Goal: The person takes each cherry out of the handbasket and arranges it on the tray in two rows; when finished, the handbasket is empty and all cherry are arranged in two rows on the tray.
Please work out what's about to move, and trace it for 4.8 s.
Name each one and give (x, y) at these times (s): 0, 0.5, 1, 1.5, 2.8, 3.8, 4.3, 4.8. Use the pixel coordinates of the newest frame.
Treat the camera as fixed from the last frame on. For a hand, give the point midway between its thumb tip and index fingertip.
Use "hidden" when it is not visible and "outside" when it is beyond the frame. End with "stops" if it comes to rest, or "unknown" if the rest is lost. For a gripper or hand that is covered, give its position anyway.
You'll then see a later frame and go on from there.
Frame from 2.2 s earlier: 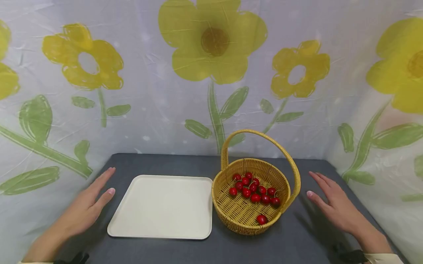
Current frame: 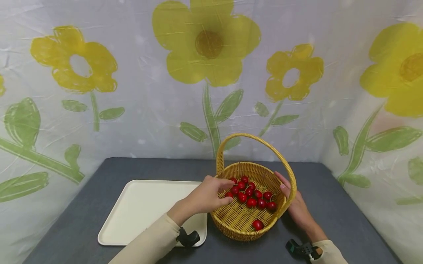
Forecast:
red cherry: (229, 195) (232, 196) (233, 194) (222, 193) (203, 203) (203, 199) stops
left hand: (229, 191) (227, 197) (229, 195) (219, 193) (199, 203) (192, 191) (190, 187) (229, 205)

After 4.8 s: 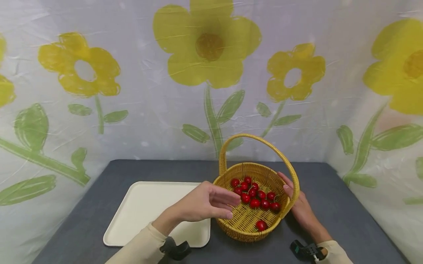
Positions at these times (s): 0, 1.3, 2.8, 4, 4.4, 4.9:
red cherry: (261, 225) (251, 218) (201, 199) (194, 195) (197, 200) (197, 199)
left hand: (231, 206) (247, 214) (198, 198) (192, 194) (193, 199) (194, 198)

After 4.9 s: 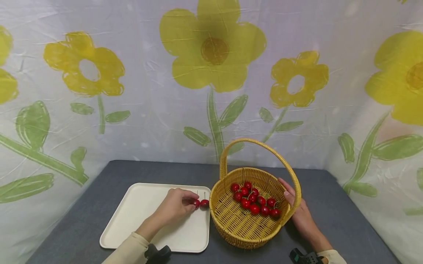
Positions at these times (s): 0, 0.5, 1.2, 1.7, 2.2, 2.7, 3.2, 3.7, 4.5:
red cherry: (254, 209) (254, 209) (254, 209) (254, 209) (256, 210) (258, 221) (258, 219) (262, 212) (184, 194)
left hand: (193, 202) (191, 198) (213, 195) (250, 204) (255, 210) (254, 221) (255, 222) (261, 211) (182, 194)

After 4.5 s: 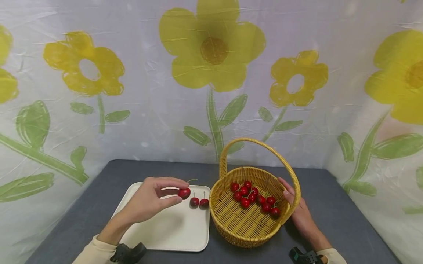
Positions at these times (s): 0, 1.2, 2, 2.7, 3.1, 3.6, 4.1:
red cherry: (184, 193) (184, 201) stops
left hand: (182, 193) (182, 200) (182, 199) (190, 189) (218, 189) (245, 197) (243, 203)

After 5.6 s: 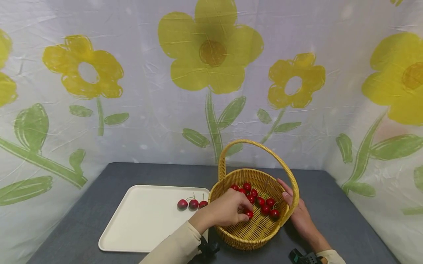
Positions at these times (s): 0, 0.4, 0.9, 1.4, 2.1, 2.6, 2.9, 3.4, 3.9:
red cherry: (249, 214) (251, 208) (213, 200) (154, 209) (169, 203) stops
left hand: (246, 214) (249, 207) (210, 199) (154, 208) (168, 202) (174, 202) (173, 201) (169, 194) (223, 197)

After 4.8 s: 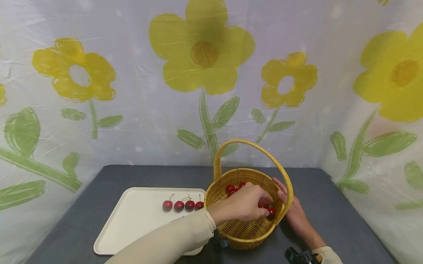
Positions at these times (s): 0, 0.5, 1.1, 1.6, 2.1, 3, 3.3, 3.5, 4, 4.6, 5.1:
red cherry: (263, 207) (261, 209) (258, 206) (256, 202) (212, 212) (148, 211) (151, 205) (152, 205) (157, 205) (157, 205) hidden
left hand: (264, 207) (259, 202) (256, 209) (250, 203) (210, 211) (147, 210) (151, 204) (153, 204) (157, 205) (157, 203) (170, 195)

